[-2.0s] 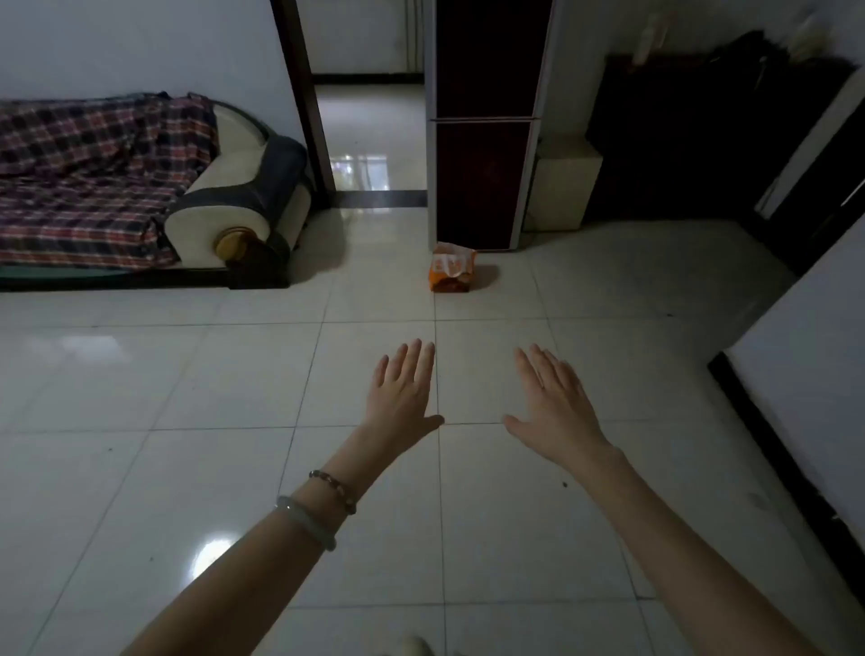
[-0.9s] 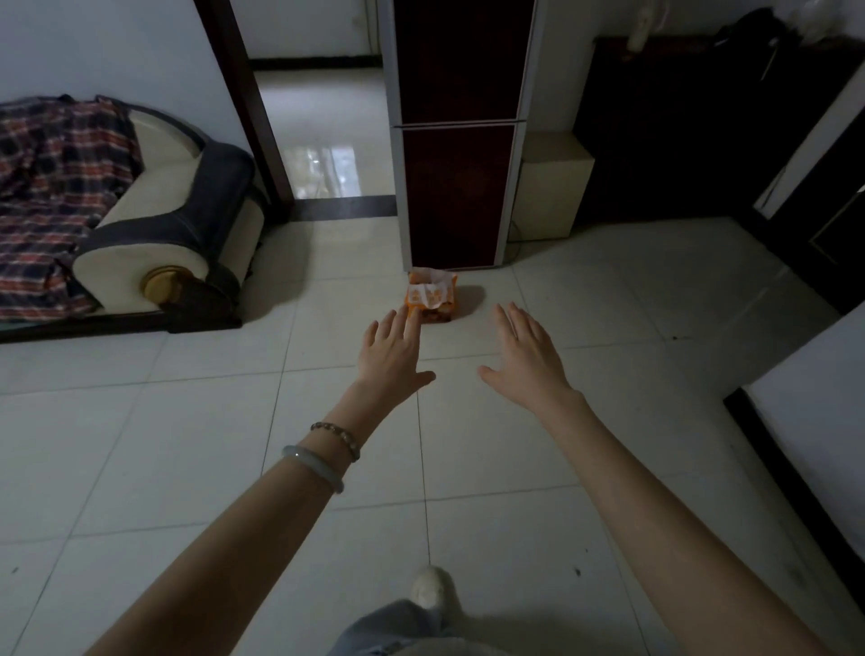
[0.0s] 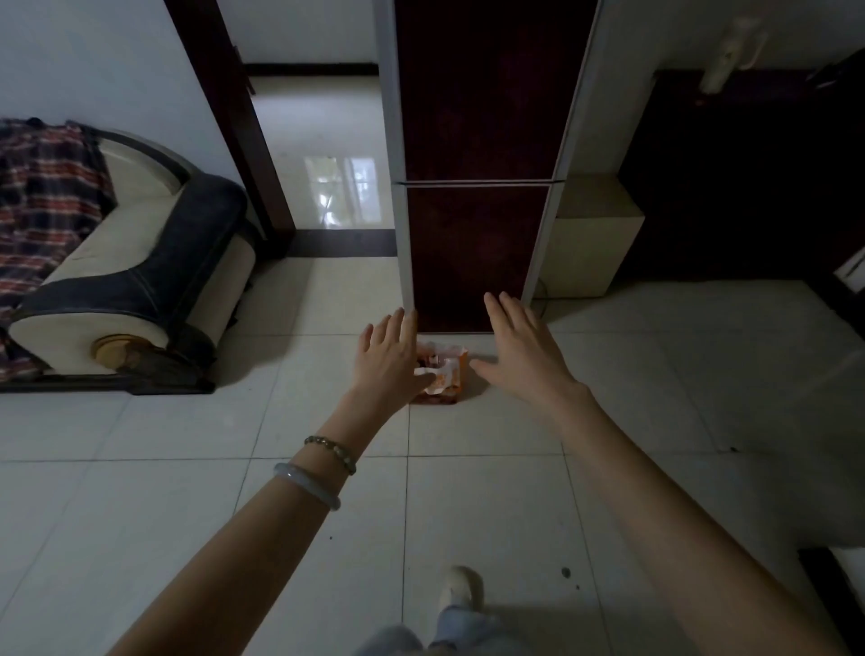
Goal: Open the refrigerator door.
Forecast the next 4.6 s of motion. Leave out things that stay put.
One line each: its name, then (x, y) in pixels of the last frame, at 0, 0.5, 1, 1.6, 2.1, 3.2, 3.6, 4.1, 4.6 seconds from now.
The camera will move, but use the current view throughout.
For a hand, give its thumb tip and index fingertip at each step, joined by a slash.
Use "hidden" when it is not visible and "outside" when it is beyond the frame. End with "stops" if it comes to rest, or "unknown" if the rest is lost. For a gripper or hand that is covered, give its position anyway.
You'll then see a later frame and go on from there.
dark red upper refrigerator door: (489, 74) (489, 74) (489, 74) (489, 74) (489, 74) outside outside (523, 12) (594, 29)
left hand: (438, 368)/(410, 300) (441, 278)/(419, 227) (427, 179)/(413, 136) (421, 135)/(403, 95) (403, 53)/(372, 14) (397, 40)/(378, 32) (406, 70)/(384, 42) (453, 130)/(433, 63) (552, 162)/(574, 97)
right hand: (469, 355)/(491, 285) (472, 266)/(484, 216) (447, 173)/(460, 137) (446, 133)/(456, 97) (439, 64)/(448, 18) (430, 65)/(437, 16) (426, 76)/(430, 25) (469, 117)/(474, 62) (570, 133)/(607, 70)

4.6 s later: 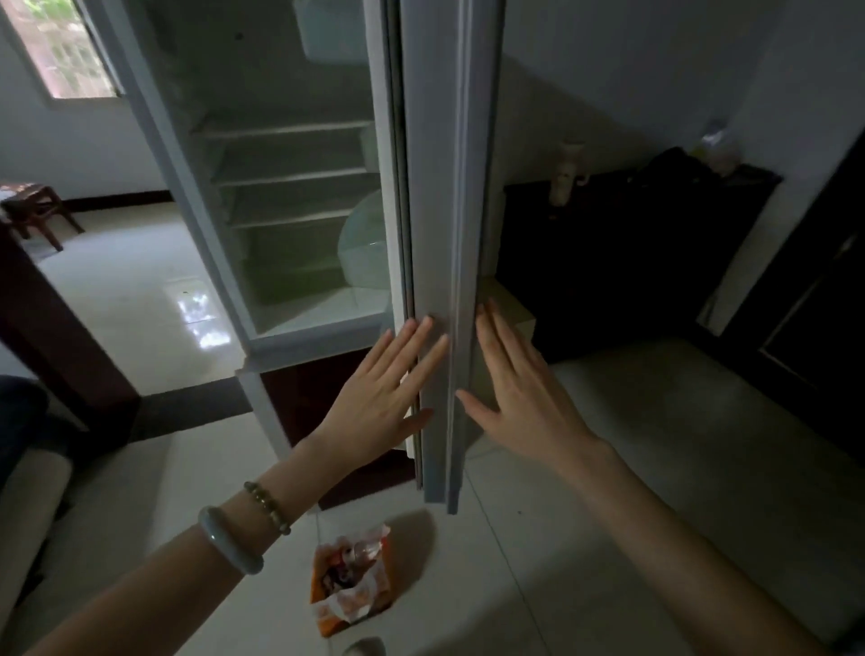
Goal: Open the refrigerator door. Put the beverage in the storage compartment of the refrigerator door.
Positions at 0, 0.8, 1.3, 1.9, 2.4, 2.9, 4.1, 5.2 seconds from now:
dark red upper refrigerator door: (439, 203) (540, 163) (570, 142) stops
left hand: (435, 412)/(442, 335) (481, 285)/(475, 224) (569, 258)/(568, 199) (611, 234)/(610, 179) (607, 236)/(609, 180) (472, 303)/(455, 259) (330, 544)/(303, 518) (343, 574)/(335, 584)
right hand: (451, 389)/(480, 304) (516, 298)/(524, 238) (606, 274)/(620, 214) (649, 246)/(659, 191) (636, 247)/(650, 190) (489, 304)/(483, 259) (354, 517)/(335, 496) (371, 544)/(359, 535)

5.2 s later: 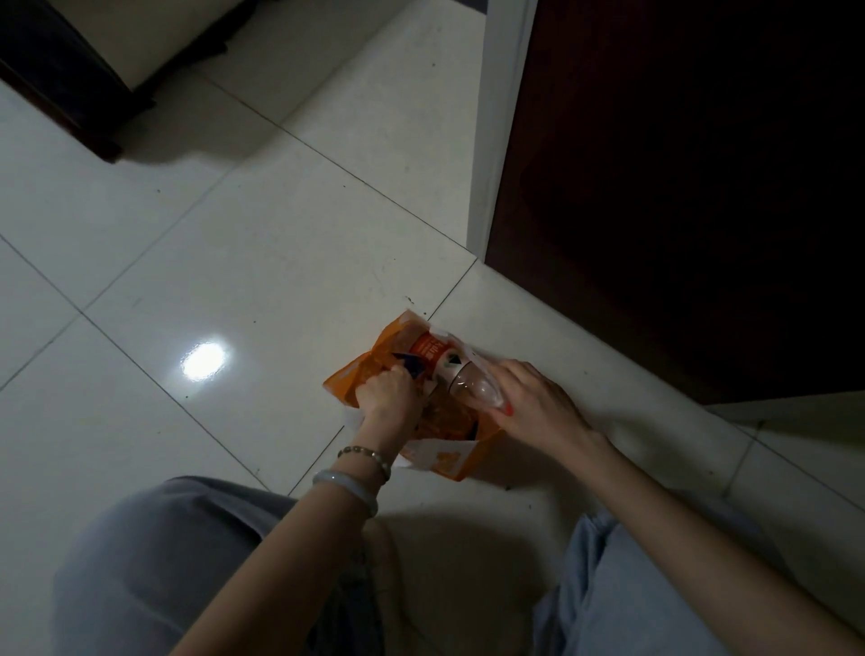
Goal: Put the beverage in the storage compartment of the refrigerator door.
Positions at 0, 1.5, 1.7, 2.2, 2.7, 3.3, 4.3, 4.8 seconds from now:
blue Pepsi can: (409, 372) (349, 365) (217, 317) hidden hidden hidden hidden hidden
left hand: (415, 385)/(395, 382) (356, 384)/(325, 306) (217, 402)/(187, 92) unknown
right hand: (487, 405)/(485, 370) (440, 327)/(463, 318) unknown

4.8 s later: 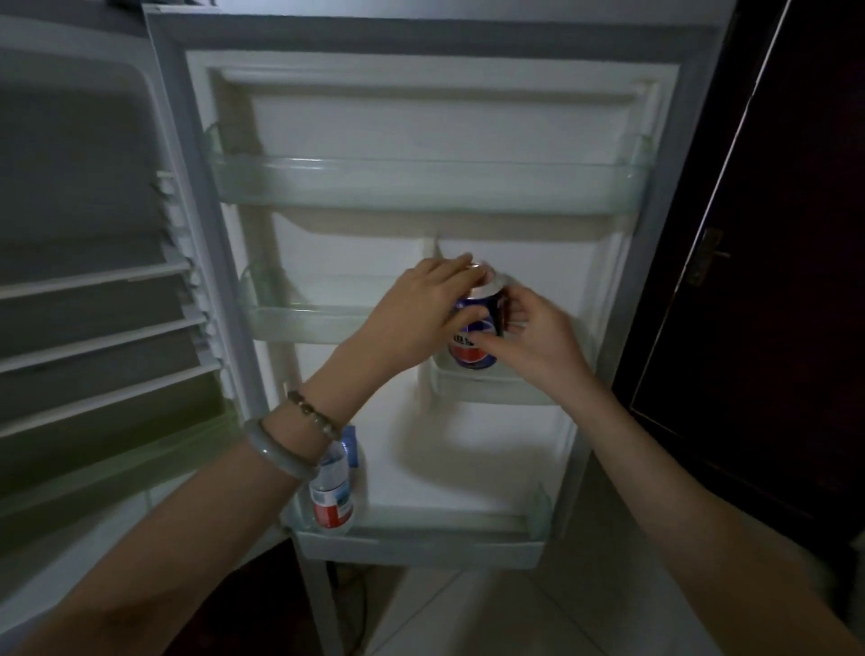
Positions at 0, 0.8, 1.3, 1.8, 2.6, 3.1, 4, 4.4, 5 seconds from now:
left hand: (484, 311)/(475, 277) (454, 347)/(449, 289) (211, 615)/(168, 530) outside outside outside outside outside outside
right hand: (467, 338)/(484, 290) (460, 348)/(495, 279) (235, 618)/(211, 530) outside outside outside outside outside outside

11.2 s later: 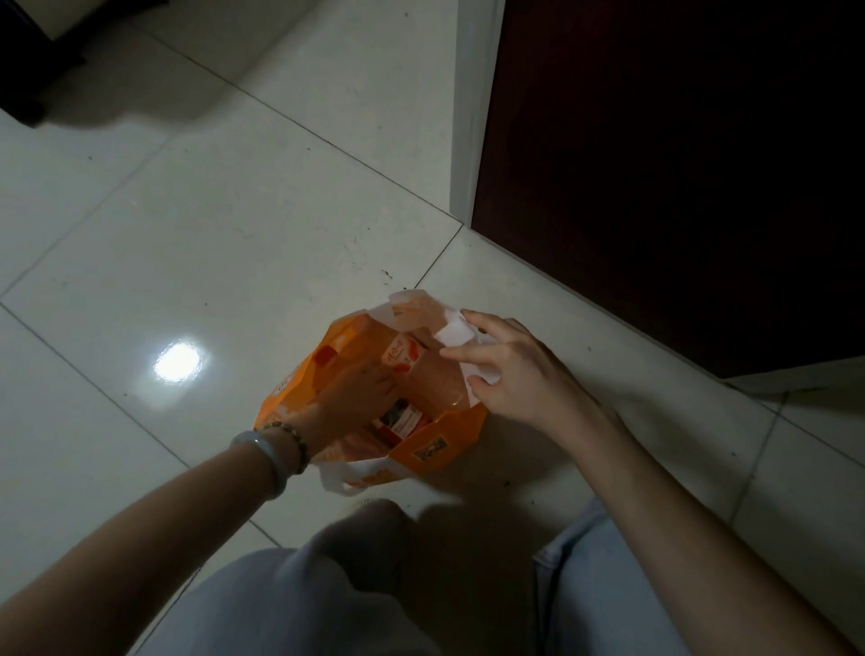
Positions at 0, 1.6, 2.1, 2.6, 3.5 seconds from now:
red-capped water bottle: (395, 417) (550, 286) (538, 296) (520, 298) hidden
clear water bottle: hidden (394, 369) (400, 384) (380, 396) (375, 292)
left hand: (388, 412)/(405, 386) (401, 398)/(439, 362) (390, 376)/(413, 345) (359, 402)/(372, 375) (152, 375)/(324, 122)
right hand: (469, 373)/(441, 338) (506, 353)/(562, 268) (507, 368)/(556, 288) (493, 367)/(539, 287) unknown

